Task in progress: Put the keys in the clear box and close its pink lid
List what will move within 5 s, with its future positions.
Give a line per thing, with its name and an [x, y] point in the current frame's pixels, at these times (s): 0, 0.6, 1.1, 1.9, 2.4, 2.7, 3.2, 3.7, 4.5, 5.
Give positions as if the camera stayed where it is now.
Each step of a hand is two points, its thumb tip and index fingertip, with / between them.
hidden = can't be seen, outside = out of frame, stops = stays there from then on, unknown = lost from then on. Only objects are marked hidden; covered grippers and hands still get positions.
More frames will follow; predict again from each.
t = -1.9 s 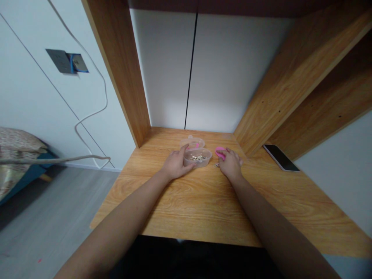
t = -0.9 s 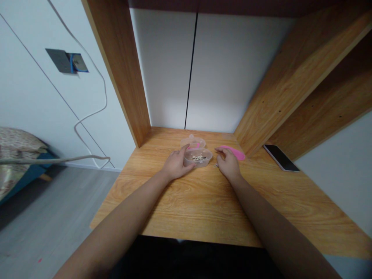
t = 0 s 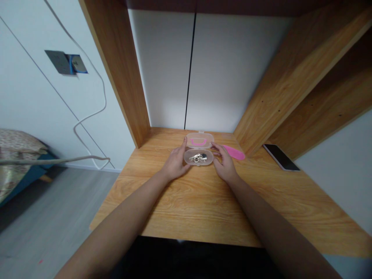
bunch of small metal keys: [198, 158] [198, 162] [195, 158] [196, 158] [199, 160] [201, 161] [201, 167] [207, 173] stops
black key-like clip: [204, 156] [205, 159] [203, 156] hidden hidden hidden hidden [205, 170] stops
left hand: [194, 164]/[186, 138] [199, 171]/[189, 140] [195, 168]/[194, 150] [191, 166]/[188, 150] [190, 166]/[191, 147] [190, 166]/[192, 147] [193, 168]/[193, 148] [195, 168]/[195, 148] [194, 165]/[196, 147] [198, 167]/[193, 145]
right hand: [214, 158]/[212, 143] [213, 156]/[210, 147] [212, 156]/[209, 148] [210, 157]/[209, 150] [214, 156]/[211, 154] [218, 156]/[213, 156] [220, 155]/[214, 156] [223, 155]/[218, 157] [224, 156]/[219, 159] [221, 155]/[216, 153]

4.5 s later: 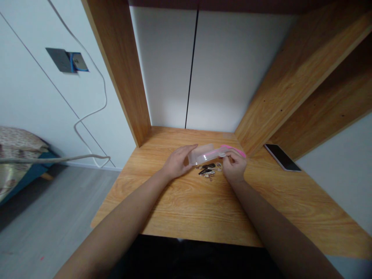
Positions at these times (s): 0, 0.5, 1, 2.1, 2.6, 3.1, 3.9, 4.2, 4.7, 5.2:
clear plastic box with hinged lid: [204, 154] [204, 153] [200, 151] [197, 151] [197, 151] [197, 151] [194, 149] stops
left hand: [195, 164]/[197, 146] [199, 167]/[194, 144] [194, 158]/[191, 149] [190, 158]/[189, 151] stops
right hand: [225, 156]/[220, 158] [222, 155]/[217, 152] [213, 155]/[208, 150] [225, 148]/[219, 148] [214, 151]/[209, 151] [210, 154]/[205, 154] [205, 174]/[200, 152] [204, 172]/[198, 153] [202, 169]/[197, 156] [209, 159]/[206, 152]

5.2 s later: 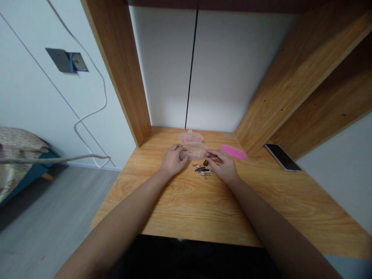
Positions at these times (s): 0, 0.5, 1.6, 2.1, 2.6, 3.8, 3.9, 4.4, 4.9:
right hand: [209, 158]/[206, 151] [209, 157]/[207, 155] [201, 167]/[197, 167] [206, 165]/[200, 161] [203, 165]/[199, 164] [204, 169]/[198, 164] [205, 170]/[199, 164] [201, 172]/[197, 166] [200, 168]/[198, 165]

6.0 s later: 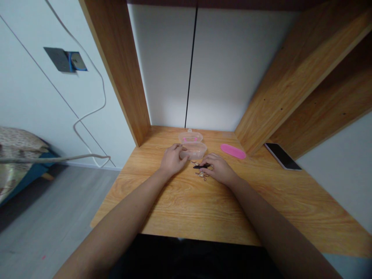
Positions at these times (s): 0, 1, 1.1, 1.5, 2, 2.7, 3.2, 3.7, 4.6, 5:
clear plastic box with hinged lid: [194, 148] [194, 148] [194, 148] [194, 148] [194, 147] [196, 149] [198, 151] stops
black key-like clip: [201, 167] [199, 167] [199, 169] [201, 166] [201, 165] [201, 160] [205, 151] [204, 153] [203, 158] [204, 158]
left hand: [188, 156]/[187, 151] [188, 156]/[187, 151] [188, 156]/[187, 151] [188, 156]/[187, 150] [188, 156]/[187, 151] [189, 157]/[190, 152] [190, 159]/[191, 153] [192, 160]/[193, 153] stops
right hand: [200, 170]/[200, 167] [199, 167]/[198, 167] [200, 166]/[199, 165] [200, 170]/[199, 165] [200, 170]/[202, 169] [203, 163]/[203, 162] [213, 154]/[206, 150] [210, 155]/[207, 155] [209, 157]/[205, 158] [212, 157]/[207, 157]

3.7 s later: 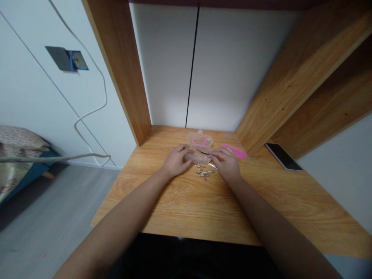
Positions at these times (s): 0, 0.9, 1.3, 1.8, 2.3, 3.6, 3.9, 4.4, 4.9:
right hand: [210, 155]/[207, 155] [209, 157]/[205, 158] [213, 156]/[208, 157] [221, 157]/[213, 153] [212, 164]/[210, 163] [198, 172]/[194, 167] [198, 171]/[195, 168] [198, 172]/[194, 166] [201, 171]/[197, 167]

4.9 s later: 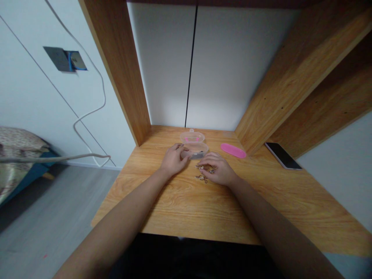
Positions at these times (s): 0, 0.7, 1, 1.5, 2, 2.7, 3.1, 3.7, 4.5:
clear plastic box with hinged lid: [195, 147] [195, 147] [195, 147] [195, 147] [196, 148] [199, 151] stops
bunch of small metal keys: [203, 172] [203, 174] [204, 172] [203, 174] [203, 174] [207, 160] [211, 159] [198, 177] [196, 179]
right hand: [201, 170]/[197, 167] [200, 177]/[197, 177] [199, 175]/[197, 174] [199, 177]/[196, 175] [199, 177]/[196, 175] [205, 161]/[204, 157] [206, 159]/[205, 156] [198, 177]/[195, 175] [200, 170]/[191, 171]

